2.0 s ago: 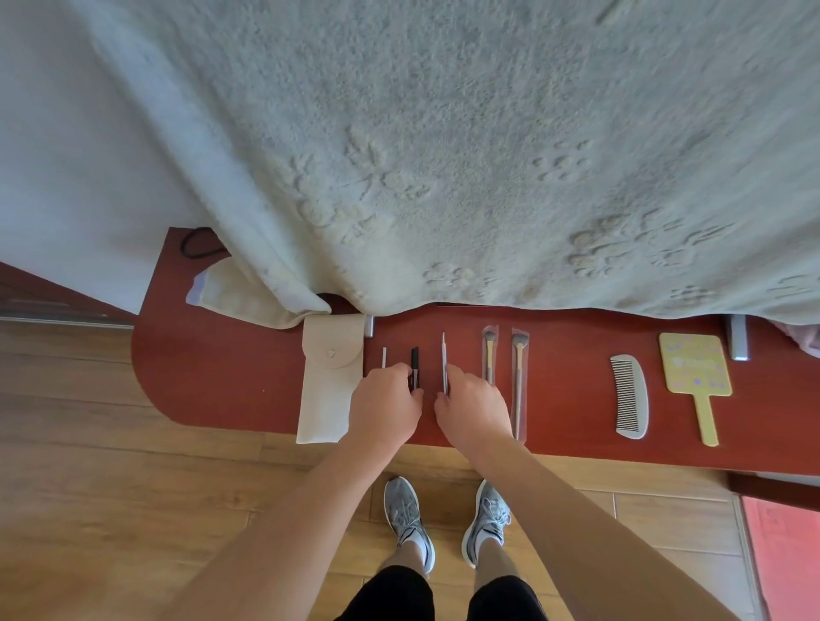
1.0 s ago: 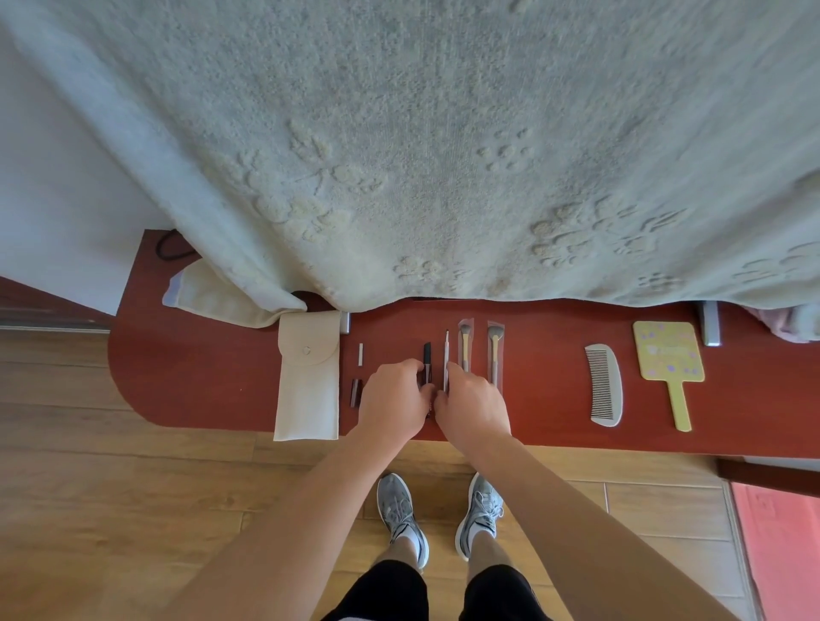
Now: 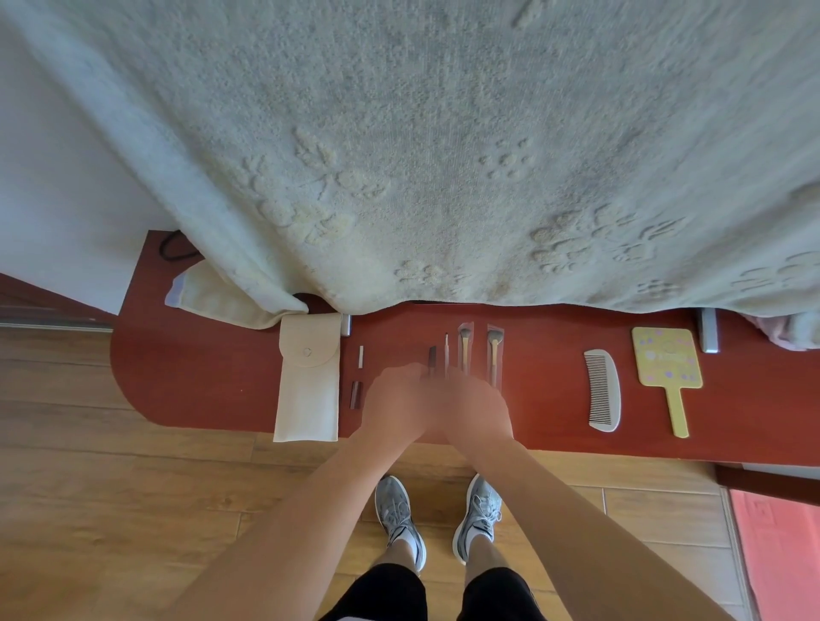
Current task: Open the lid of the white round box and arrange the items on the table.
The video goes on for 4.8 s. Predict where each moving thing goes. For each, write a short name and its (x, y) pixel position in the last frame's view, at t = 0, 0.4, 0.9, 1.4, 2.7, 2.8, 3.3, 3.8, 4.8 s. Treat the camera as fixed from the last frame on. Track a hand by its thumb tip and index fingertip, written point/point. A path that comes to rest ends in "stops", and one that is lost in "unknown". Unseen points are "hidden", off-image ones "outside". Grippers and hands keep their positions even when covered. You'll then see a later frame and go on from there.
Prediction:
black makeup pen: (432, 371) (432, 372) (429, 394) stops
long thin white pencil: (446, 369) (448, 370) (446, 407) stops
short white stick: (360, 357) (360, 357) (360, 357) (360, 357) (383, 356) (394, 357) (414, 365) stops
short dark pen cap: (356, 394) (356, 394) (356, 394) (356, 394) (376, 397) (385, 398) (412, 408) stops
left hand: (438, 381)/(432, 364) (438, 382)/(431, 364) (397, 373)/(387, 345) (349, 403)/(348, 366) (379, 403)/(375, 375) (390, 405)/(387, 374) (416, 412)/(414, 380) stops
right hand: (446, 389)/(446, 381) (445, 389)/(447, 383) (444, 372)/(447, 359) (363, 369)/(366, 331) (385, 366)/(384, 342) (397, 367)/(396, 342) (411, 374)/(410, 347) stops

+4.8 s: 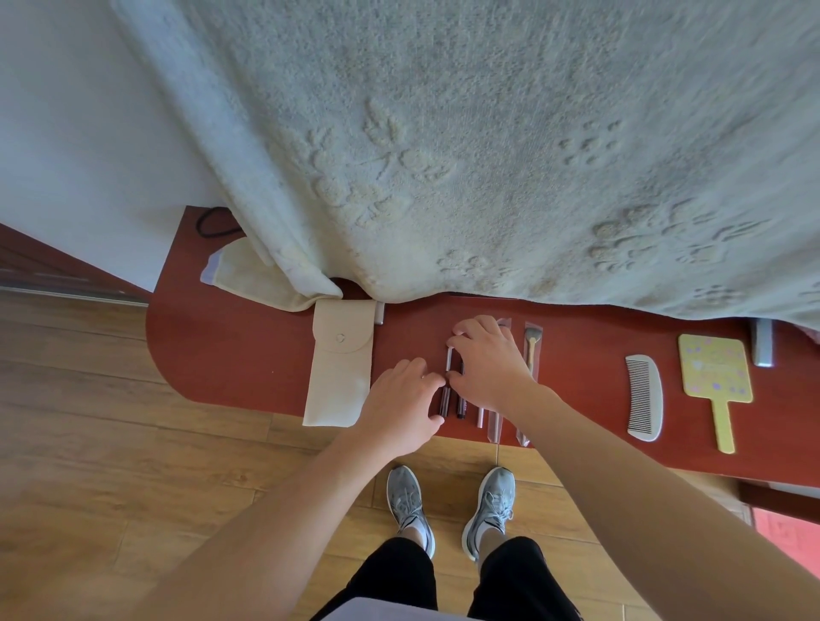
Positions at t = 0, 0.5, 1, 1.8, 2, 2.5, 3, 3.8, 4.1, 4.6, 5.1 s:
cream snap pouch: (340, 362) (340, 362) (340, 362) (344, 356) (345, 357) (346, 359) (356, 361) (417, 363) stops
left hand: (449, 405)/(447, 371) (440, 405)/(438, 368) (380, 371)/(358, 342) (379, 382)/(336, 336) (377, 384)/(335, 335) (375, 385)/(334, 337) (378, 386)/(338, 345) (432, 379)/(393, 336) (438, 382)/(394, 337) (439, 377)/(393, 340) (429, 371)/(393, 338)
right hand: (448, 370)/(448, 339) (451, 367)/(449, 333) (500, 366)/(500, 315) (550, 407)/(562, 356) (542, 412)/(557, 359) stops

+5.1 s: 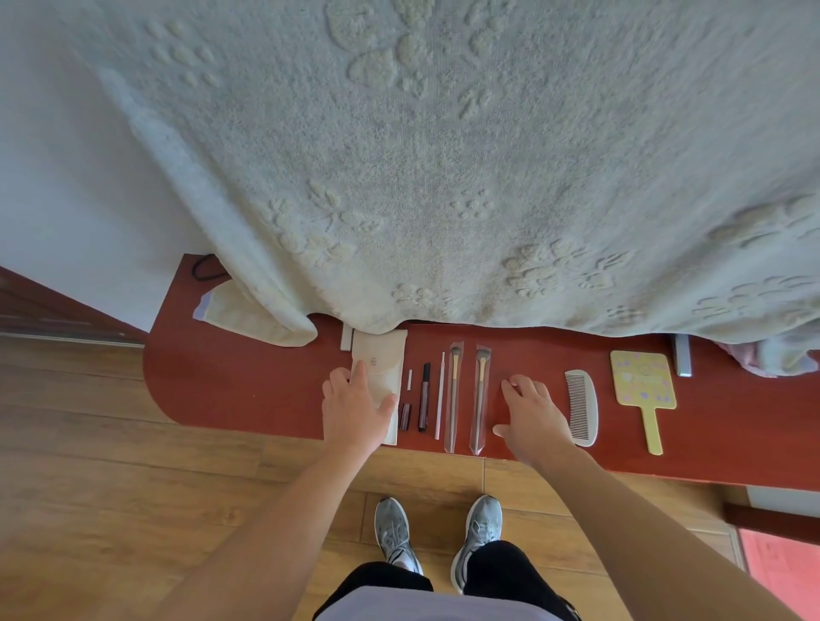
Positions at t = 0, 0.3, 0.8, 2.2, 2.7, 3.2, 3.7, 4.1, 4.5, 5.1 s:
white comb: (582, 407) (582, 407) (582, 407) (582, 407) (591, 404) (589, 404) (560, 400) (530, 394) (522, 392) (523, 392)
yellow hand mirror: (644, 391) (644, 391) (644, 391) (644, 391) (651, 391) (647, 390) (628, 387) (585, 379) (564, 379) (562, 379)
left hand: (391, 390)/(359, 362) (391, 389)/(362, 360) (391, 387)/(362, 357) (542, 399)/(518, 351) (612, 431)/(594, 394) (608, 429)/(594, 402) (573, 422)/(560, 398) (541, 413)/(530, 390) (533, 412)/(522, 389) (534, 413)/(522, 385)
right hand: (491, 419)/(503, 373) (491, 419)/(504, 373) (491, 418)/(504, 372) (640, 419)/(655, 387) (658, 432)/(669, 403) (649, 432)/(651, 416) (637, 432)/(636, 412) (594, 423)/(593, 404) (570, 419)/(572, 395) (566, 420)/(567, 391)

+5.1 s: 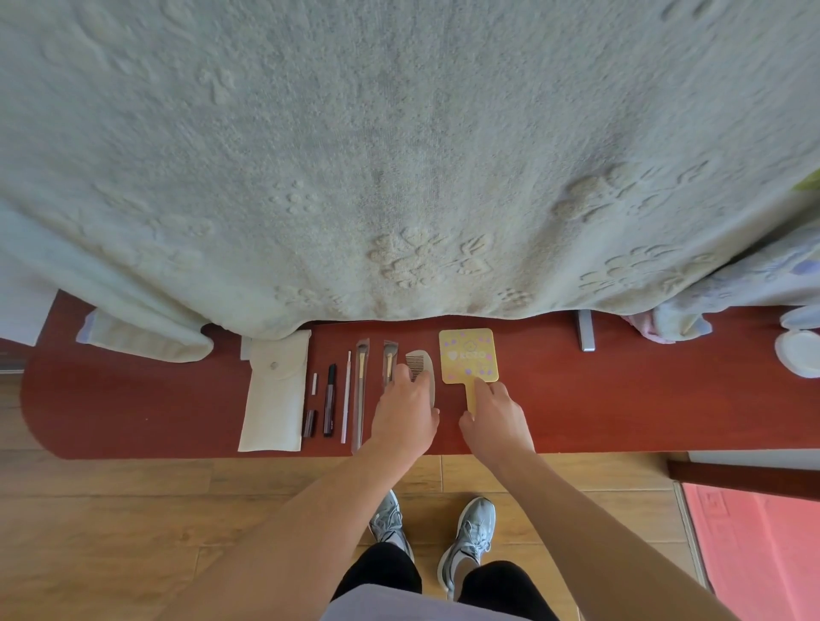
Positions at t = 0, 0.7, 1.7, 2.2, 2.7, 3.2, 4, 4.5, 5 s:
left hand: (439, 404)/(427, 376) (439, 403)/(426, 376) (439, 399)/(422, 369) (439, 393)/(422, 367) (425, 402)/(420, 368) (533, 431)/(521, 390) (798, 406)/(775, 382) outside/(812, 351) outside/(793, 325)
right hand: (471, 408)/(474, 378) (470, 406)/(473, 378) (474, 405)/(482, 371) (517, 405)/(522, 383) (552, 419)/(558, 411) (692, 479)/(695, 485) outside outside outside

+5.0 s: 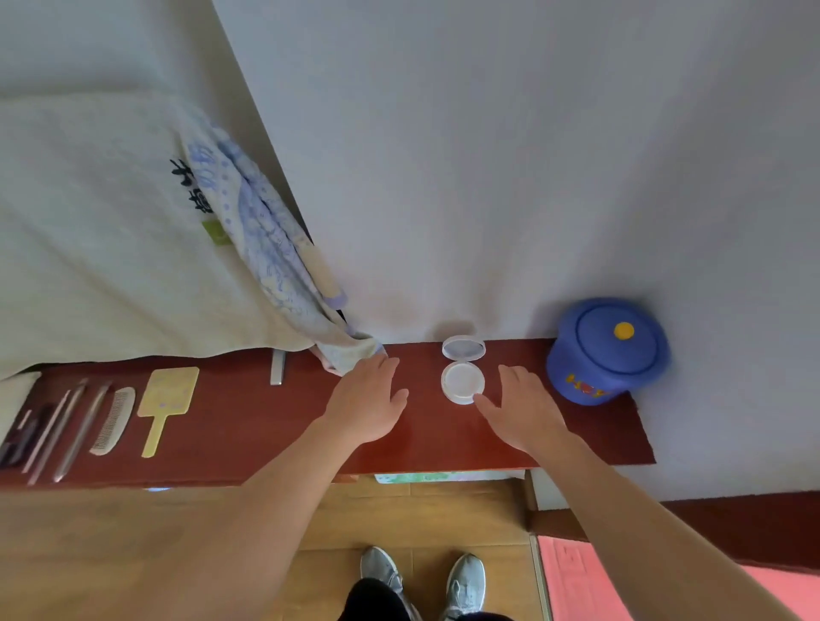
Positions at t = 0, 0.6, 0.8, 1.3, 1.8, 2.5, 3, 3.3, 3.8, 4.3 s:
white round box with hinged lid: (463, 376) (463, 376) (462, 376) (458, 378) (385, 393) (263, 400) (229, 399) stops
left hand: (406, 385)/(396, 353) (431, 419)/(416, 373) (431, 417)/(415, 372) (429, 417)/(411, 374) (340, 429)/(325, 388) (224, 441)/(216, 404) (210, 445)/(202, 417) stops
right hand: (479, 389)/(503, 368) (452, 404)/(483, 370) (452, 405)/(478, 373) (449, 406)/(470, 374) (374, 425)/(399, 385) (250, 430)/(279, 393) (216, 428)/(246, 391) (212, 428)/(242, 393) (213, 427)/(243, 392) (207, 430)/(242, 397)

